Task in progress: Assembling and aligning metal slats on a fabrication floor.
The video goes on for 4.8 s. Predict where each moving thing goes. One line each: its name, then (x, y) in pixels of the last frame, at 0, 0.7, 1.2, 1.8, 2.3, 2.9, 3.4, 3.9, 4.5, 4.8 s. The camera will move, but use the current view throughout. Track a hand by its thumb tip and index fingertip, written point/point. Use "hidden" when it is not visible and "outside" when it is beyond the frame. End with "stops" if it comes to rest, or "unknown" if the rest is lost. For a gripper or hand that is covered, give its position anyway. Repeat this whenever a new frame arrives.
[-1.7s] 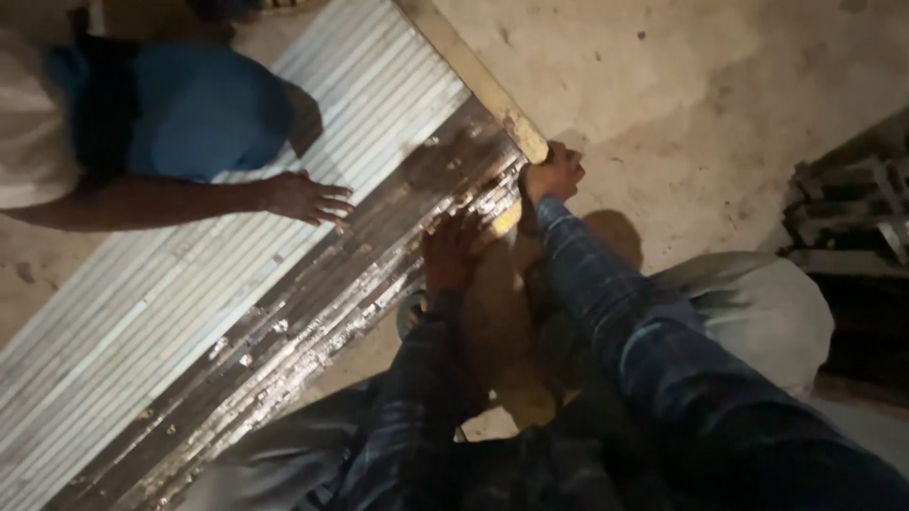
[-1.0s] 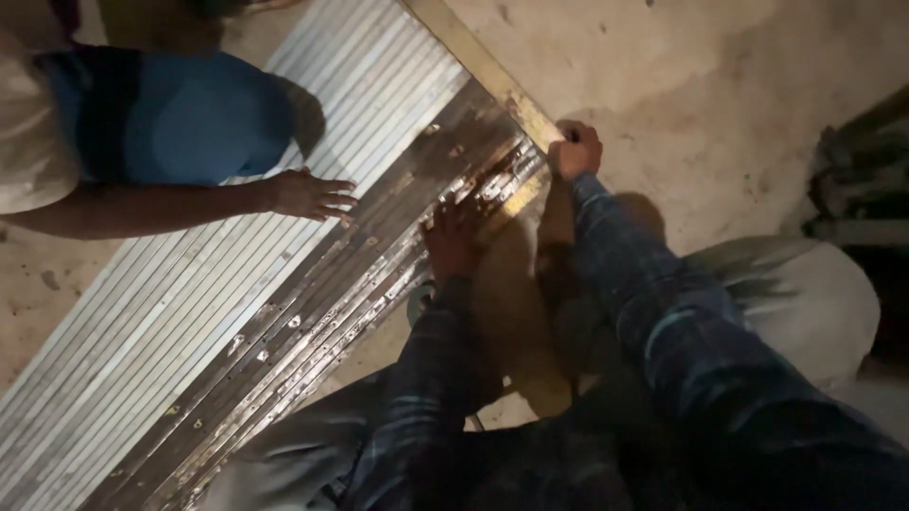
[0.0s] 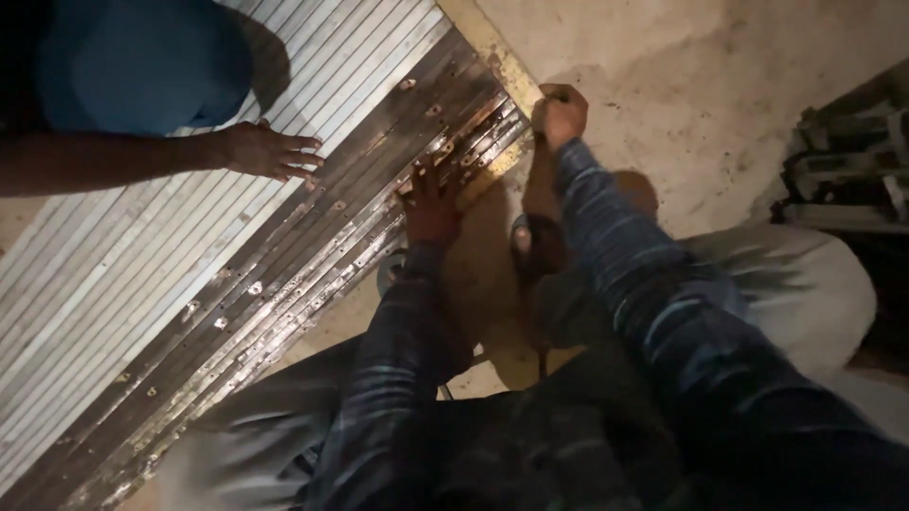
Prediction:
long yellow metal bar: (462, 14) (467, 18) (466, 17) (462, 14) (457, 10) (464, 19) (467, 14) (459, 15) (470, 7) outside
left hand: (464, 208)/(453, 164) (460, 204)/(453, 157) (468, 203)/(451, 159) (466, 208)/(451, 163) (466, 204)/(452, 163) (455, 204)/(457, 164) (463, 199)/(467, 170) (471, 196)/(472, 168) (483, 189)/(478, 162) (474, 194)/(479, 164)
right hand: (555, 101)/(552, 90) (538, 125)/(553, 127) (540, 128)/(551, 101) (540, 127)/(552, 99) (531, 134)/(549, 103) (510, 127)/(555, 104) (517, 115)/(561, 100) (515, 117)/(560, 106) (522, 111)/(563, 103) (546, 124)/(569, 114)

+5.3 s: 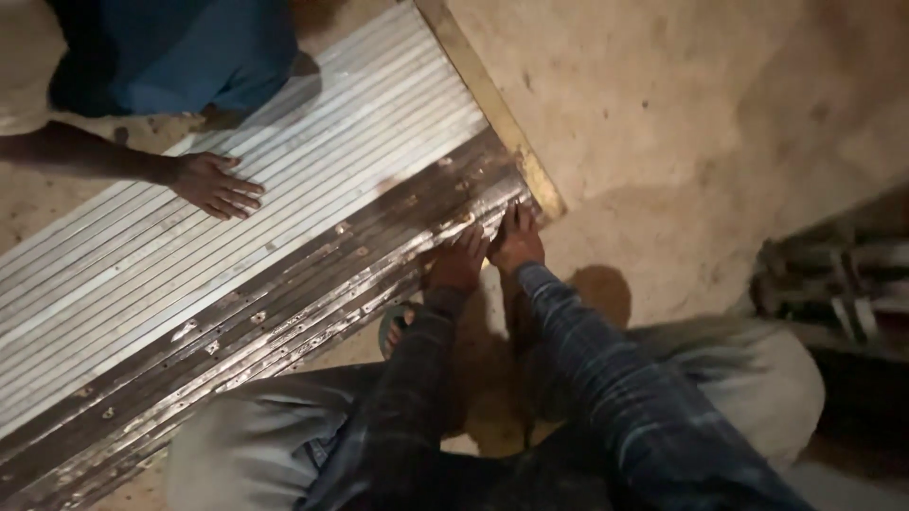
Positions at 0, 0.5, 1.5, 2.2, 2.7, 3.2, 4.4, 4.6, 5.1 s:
left hand: (480, 255)/(486, 233) (462, 259)/(466, 248) (444, 310)/(452, 270) (452, 289)/(470, 246) (441, 262)/(452, 216) (434, 244)/(418, 189) (425, 247)/(423, 186) stops
right hand: (492, 245)/(511, 208) (440, 230)/(441, 213) (468, 243)/(441, 195) (471, 246)/(500, 231) (474, 249)/(507, 234) stops

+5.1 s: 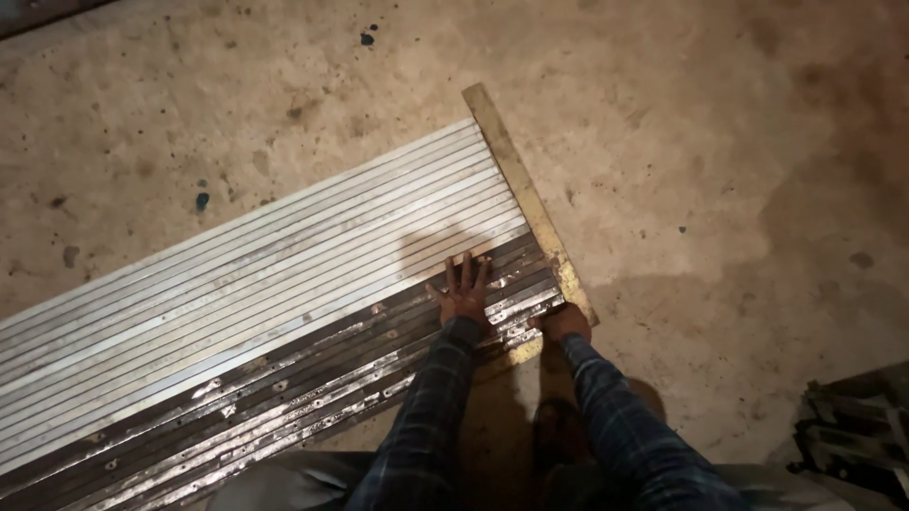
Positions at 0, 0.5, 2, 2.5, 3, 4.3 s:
left hand: (482, 311)/(486, 259) (483, 314)/(486, 261) (507, 362)/(521, 321) (511, 374)/(529, 331) (506, 385)/(529, 331) (511, 357)/(521, 331)
right hand: (531, 323)/(549, 314) (530, 324)/(549, 316) (529, 325)/(546, 317) (529, 323)/(543, 314) (528, 323)/(543, 314) (559, 229)/(558, 238)

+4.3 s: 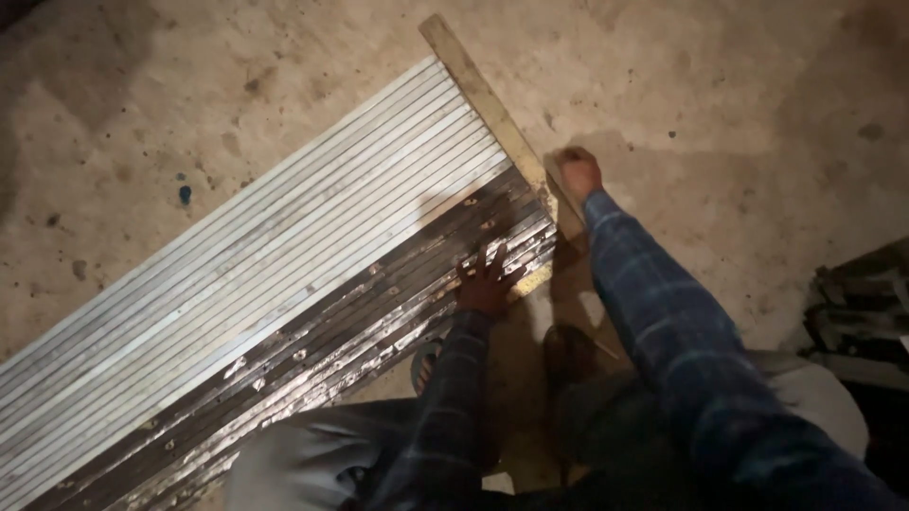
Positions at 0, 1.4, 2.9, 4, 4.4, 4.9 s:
heavy dark steel beam section: hidden hidden (551, 33) (586, 42) (613, 62) (604, 52)
right hand: (549, 159)/(550, 169) (546, 166)/(549, 155) (654, 72)/(682, 70) (652, 66)/(662, 64) (700, 88)/(714, 83) (698, 84)/(727, 64)

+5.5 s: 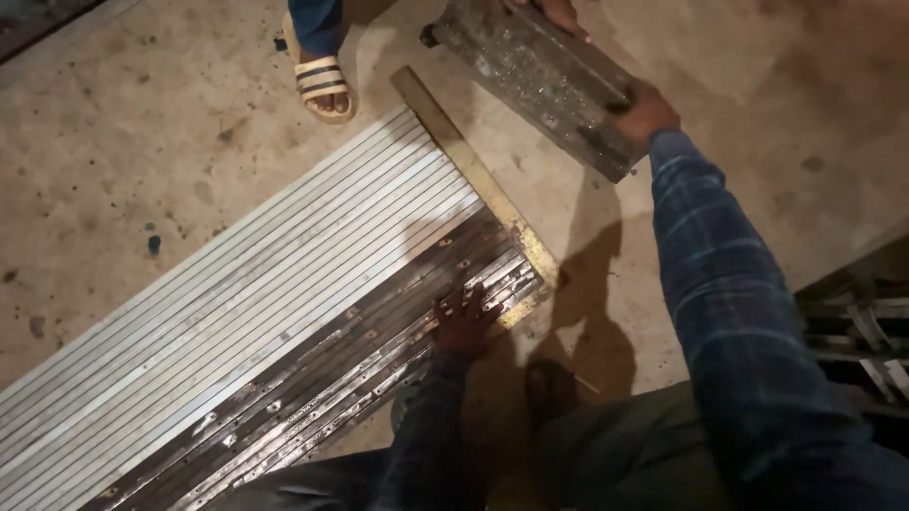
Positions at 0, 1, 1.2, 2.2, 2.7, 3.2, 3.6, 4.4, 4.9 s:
heavy dark steel beam section: (537, 85) (556, 90) (551, 99) (618, 103) stops
left hand: (489, 325)/(498, 305) (490, 327)/(494, 299) (485, 321)/(496, 293) (627, 364)/(636, 340) (536, 338)/(543, 312) (552, 342)/(569, 307) (528, 355)/(545, 310) (525, 344)/(507, 289) (519, 338)/(505, 293)
right hand: (604, 114)/(614, 83) (590, 166)/(623, 101) (584, 172)/(618, 103) (480, 93)/(479, 33) (548, 209)/(552, 176) (561, 286)/(554, 244) (521, 208)/(539, 149) (560, 299)/(558, 277) (563, 313)/(566, 301)

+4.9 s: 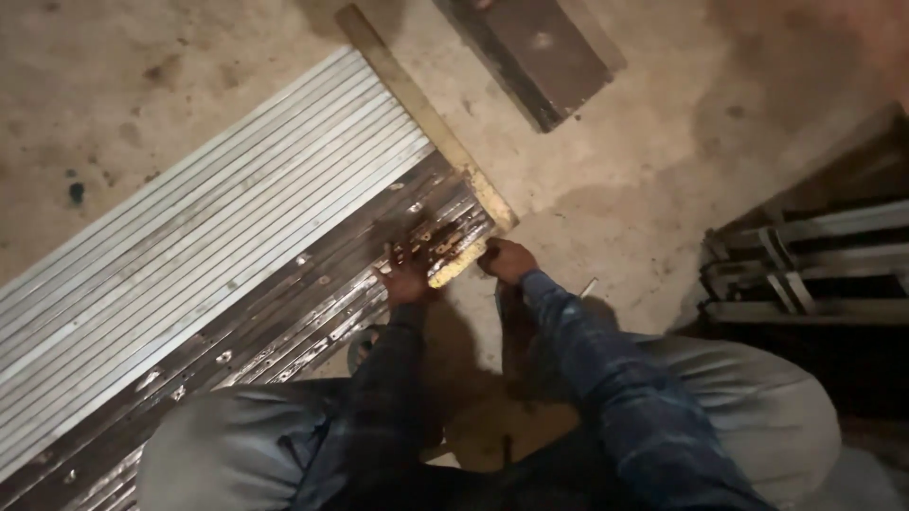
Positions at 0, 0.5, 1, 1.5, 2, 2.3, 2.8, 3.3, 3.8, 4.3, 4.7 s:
heavy dark steel beam section: (523, 40) (523, 40) (523, 40) (523, 40) (523, 40) (523, 40) (523, 40) (523, 40) (474, 96) (465, 116) (475, 129)
right hand: (480, 262)/(486, 251) (476, 266)/(484, 255) (476, 267)/(485, 250) (478, 267)/(486, 245) (477, 264)/(485, 247) (477, 263)/(485, 251) (483, 211)/(491, 211) (473, 182)/(483, 167) (486, 155)/(515, 136) (487, 135)/(514, 102) (496, 174)/(541, 126)

